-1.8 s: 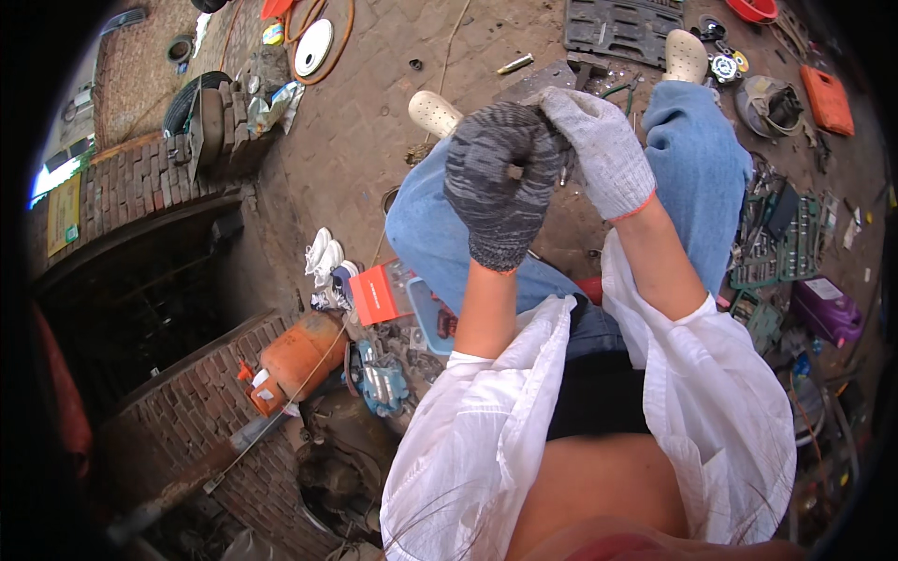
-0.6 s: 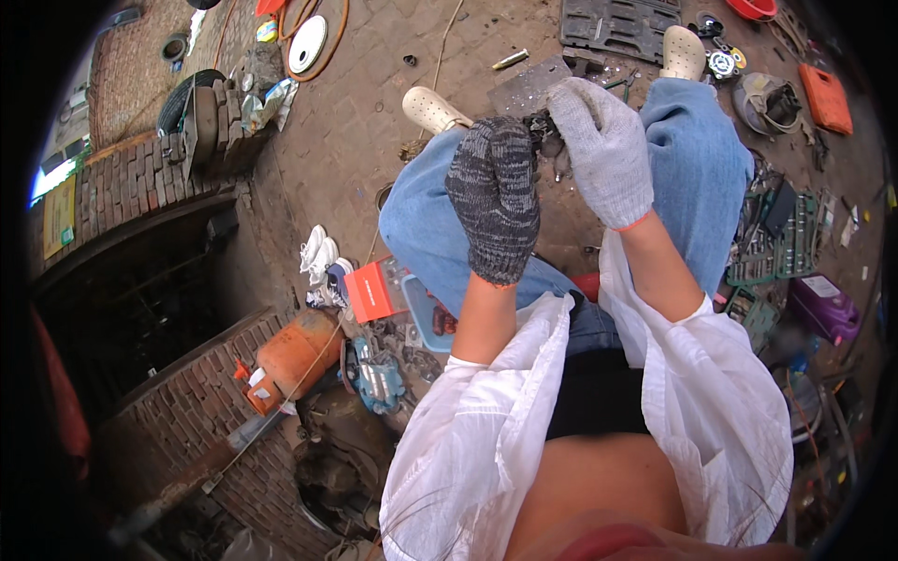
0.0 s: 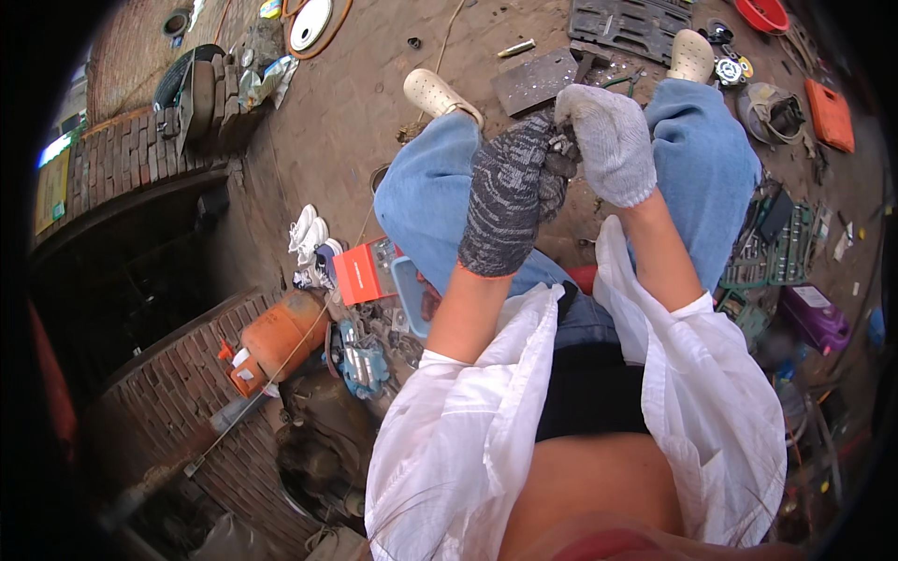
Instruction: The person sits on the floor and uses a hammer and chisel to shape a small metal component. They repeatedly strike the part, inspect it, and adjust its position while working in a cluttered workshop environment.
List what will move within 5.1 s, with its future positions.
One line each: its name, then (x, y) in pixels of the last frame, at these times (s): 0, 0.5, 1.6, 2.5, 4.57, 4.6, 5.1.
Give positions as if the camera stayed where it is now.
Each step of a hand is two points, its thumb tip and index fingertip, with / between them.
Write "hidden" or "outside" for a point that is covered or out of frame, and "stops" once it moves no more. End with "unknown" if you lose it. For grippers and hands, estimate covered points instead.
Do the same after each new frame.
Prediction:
small dark metal component: (563, 142) (558, 166) (536, 156) (522, 170) (531, 180) (531, 180) (525, 164)
left hand: (555, 157)/(553, 147) (537, 173)/(540, 159) (524, 164)/(508, 145) (506, 172)/(512, 167) (524, 187)/(513, 175) (522, 185)/(513, 173) (530, 189)/(511, 164)
right hand: (555, 123)/(555, 109) (573, 151)/(562, 145) (547, 130)/(531, 175) (528, 177)/(540, 169) (539, 169)/(528, 149) (537, 167)/(527, 146) (541, 173)/(529, 145)

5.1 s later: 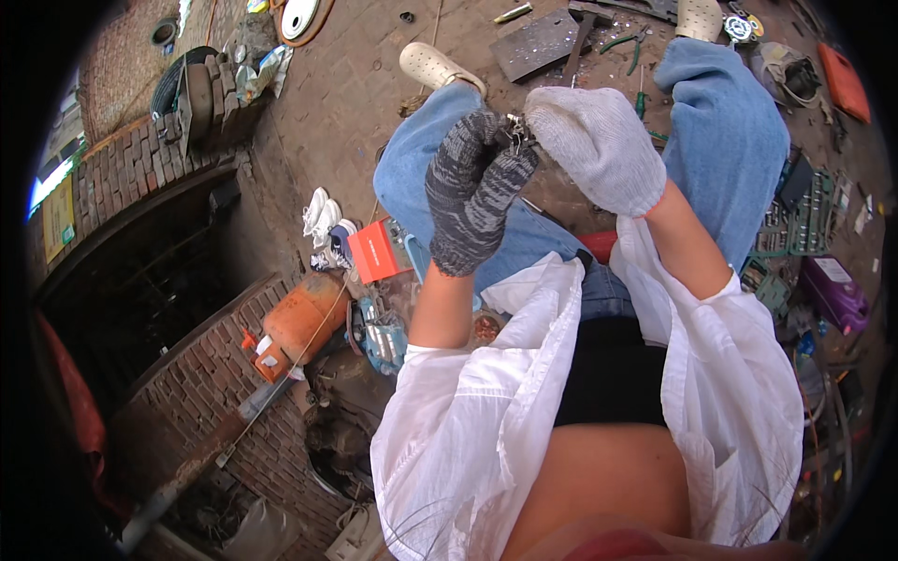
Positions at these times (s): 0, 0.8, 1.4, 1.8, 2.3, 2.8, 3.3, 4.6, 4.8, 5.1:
small dark metal component: (518, 132) (525, 153) (536, 132) (524, 120) (503, 105) (530, 91) (563, 74) (539, 47) stops
hammer with dark handle: (577, 45) (577, 45) (577, 45) (577, 45) (577, 45) (577, 45) (577, 45) (590, 40) (587, 5) (579, 58)
left hand: (526, 158)/(504, 132) (495, 139)/(524, 153) (480, 133)/(508, 152) (487, 137)/(501, 135) (491, 128)/(485, 124) (518, 116)/(500, 106) (543, 90)/(528, 75) (531, 84)/(537, 92) (525, 89)/(531, 96) (532, 86)/(536, 91)
right hand: (536, 140)/(519, 111) (538, 155)/(525, 129) (537, 144)/(516, 118) (540, 130)/(516, 95) (524, 124)/(511, 92) (542, 92)/(535, 77) (565, 65)/(566, 66) (605, 56)/(608, 83) (594, 44)/(599, 65) (585, 82)/(607, 96)

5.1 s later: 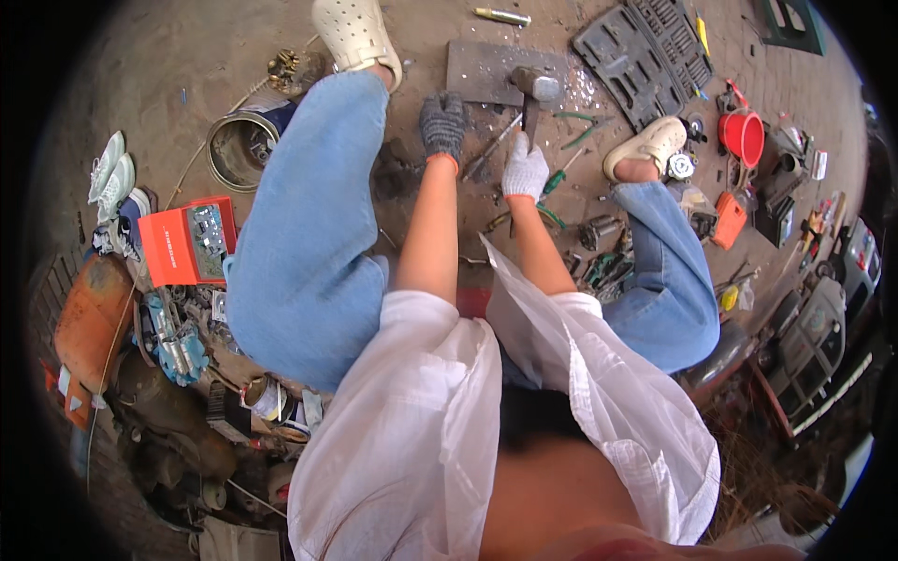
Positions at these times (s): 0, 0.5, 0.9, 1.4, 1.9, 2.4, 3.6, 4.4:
hammer with dark handle: (532, 107) (546, 92) (596, 104) (558, 91) (524, 100) (516, 106) outside outside
left hand: (448, 95)/(447, 102) (456, 100)/(455, 106) (453, 102)/(453, 107) (451, 101)/(448, 107) (434, 53)/(427, 47) (431, 24)/(422, 15) outside outside
right hand: (521, 137)/(526, 153) (547, 120)/(527, 148) (558, 132)/(540, 153) (554, 124)/(547, 150) (515, 125)/(502, 146) (493, 148)/(493, 161) (477, 23)/(485, 28) outside/(454, 6)

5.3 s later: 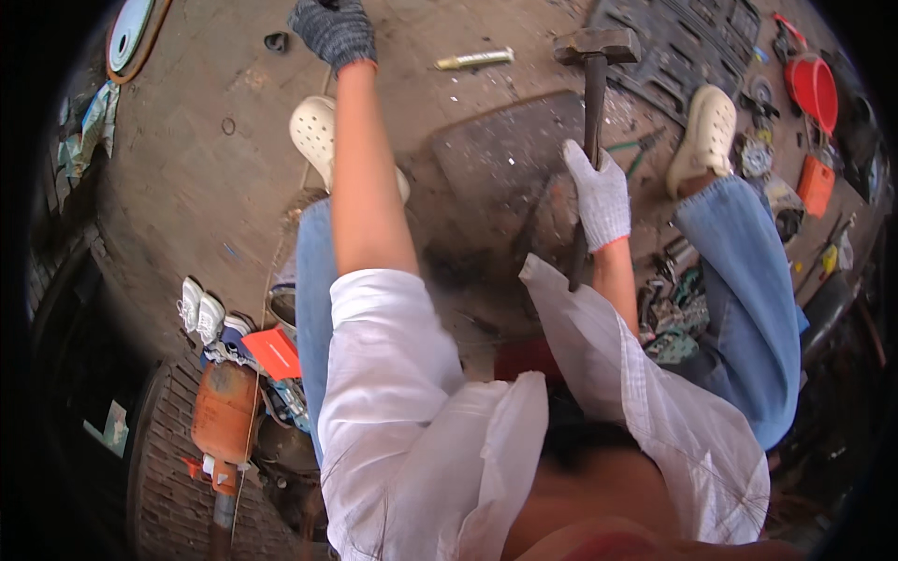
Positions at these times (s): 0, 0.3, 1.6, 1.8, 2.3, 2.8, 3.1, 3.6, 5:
small dark metal component: (330, 4) (510, 143) (459, 139) (459, 139) (502, 145) (443, 157) (411, 154) hidden (540, 103)
hammer with dark handle: (595, 95) (623, 144) (545, 145) (537, 152) (566, 156) (550, 154) (550, 147) (544, 162) (549, 147)
left hand: (353, 1)/outside (524, 133)/(519, 125) (412, 168)/(413, 164) (442, 156)/(423, 152) (485, 154)/(475, 145) (426, 176)/(417, 167) (441, 162)/(419, 151) (428, 156)/(415, 156) (466, 146)/(452, 144)
right hand: (570, 149)/(574, 171) (595, 207)/(606, 213) (546, 173)/(557, 176) (531, 177)/(547, 177) (565, 183)/(564, 199) (545, 178)/(565, 187) (547, 172)/(563, 185) (538, 185)/(544, 197) (550, 163)/(549, 193)

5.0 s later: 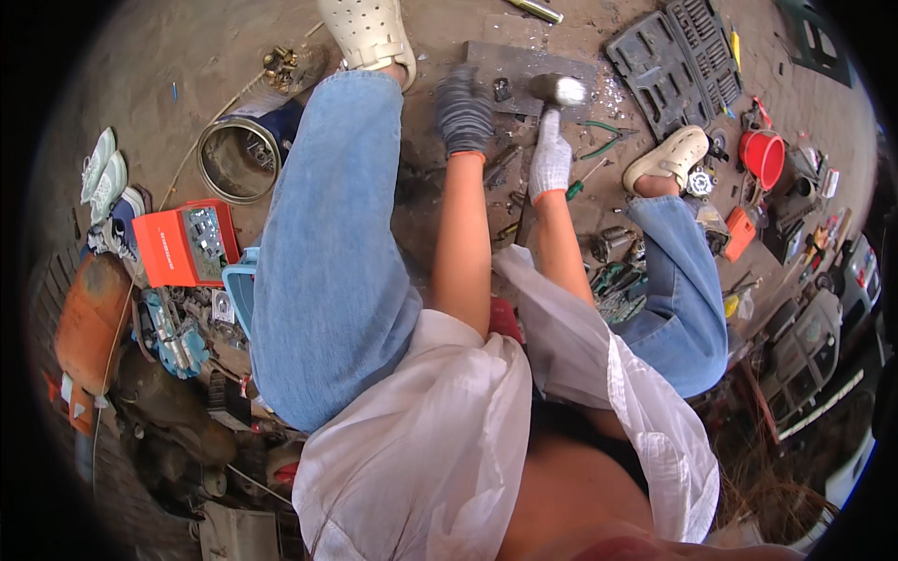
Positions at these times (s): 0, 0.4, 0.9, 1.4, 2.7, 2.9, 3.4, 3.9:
hammer with dark handle: (554, 102) (638, 123) (556, 105) (563, 101) (675, 128) (576, 85) (711, 125) (598, 99)
left hand: (489, 67)/(472, 64) (504, 83)/(485, 65) (476, 75)/(468, 70) (481, 74)/(475, 71) (485, 71)/(479, 70) (484, 67)/(477, 66) (483, 69)/(476, 69) (521, 70)/(505, 63)
right hand: (553, 112)/(531, 143) (601, 133)/(584, 140) (557, 119)/(529, 150) (556, 105)/(544, 131) (648, 131)/(616, 125) (566, 99)/(560, 102) (722, 136)/(667, 139) (602, 111)/(560, 129)

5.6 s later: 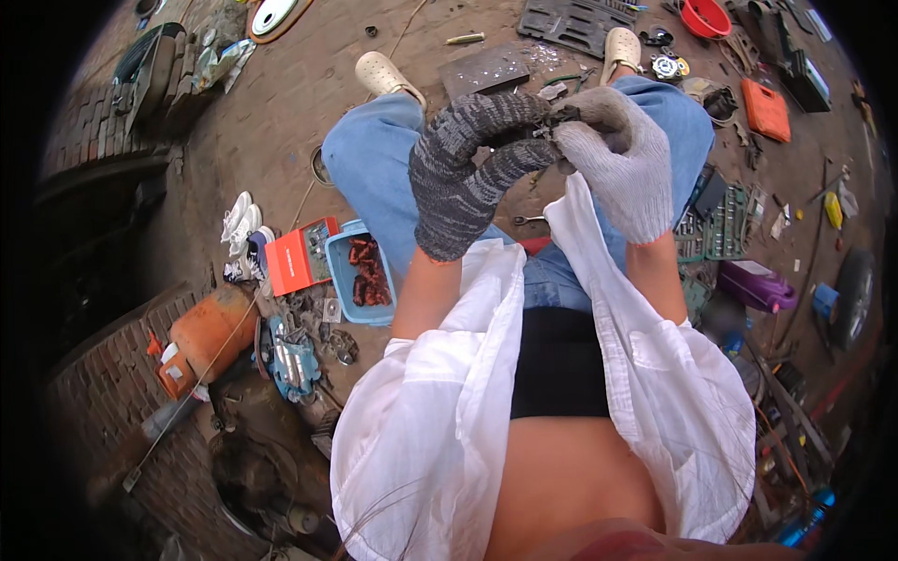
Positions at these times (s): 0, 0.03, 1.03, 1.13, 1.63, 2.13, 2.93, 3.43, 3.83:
small dark metal component: (556, 121) (556, 121) (531, 123) (530, 123) (510, 118) (522, 104) (508, 125) (512, 138) (512, 161)
left hand: (540, 156)/(525, 116) (541, 158)/(524, 118) (520, 164)/(504, 121) (518, 159)/(499, 121) (503, 141)/(479, 121) (488, 125)/(465, 98) (496, 139)/(482, 106) (490, 152)/(490, 112) (497, 188)/(472, 126)
right hand: (559, 132)/(562, 116) (559, 132)/(564, 115) (527, 133)/(534, 117) (523, 135)/(533, 116) (516, 139)/(525, 109) (534, 130)/(546, 99) (524, 166)/(526, 130) (519, 183)/(530, 138) (528, 162)/(509, 140)

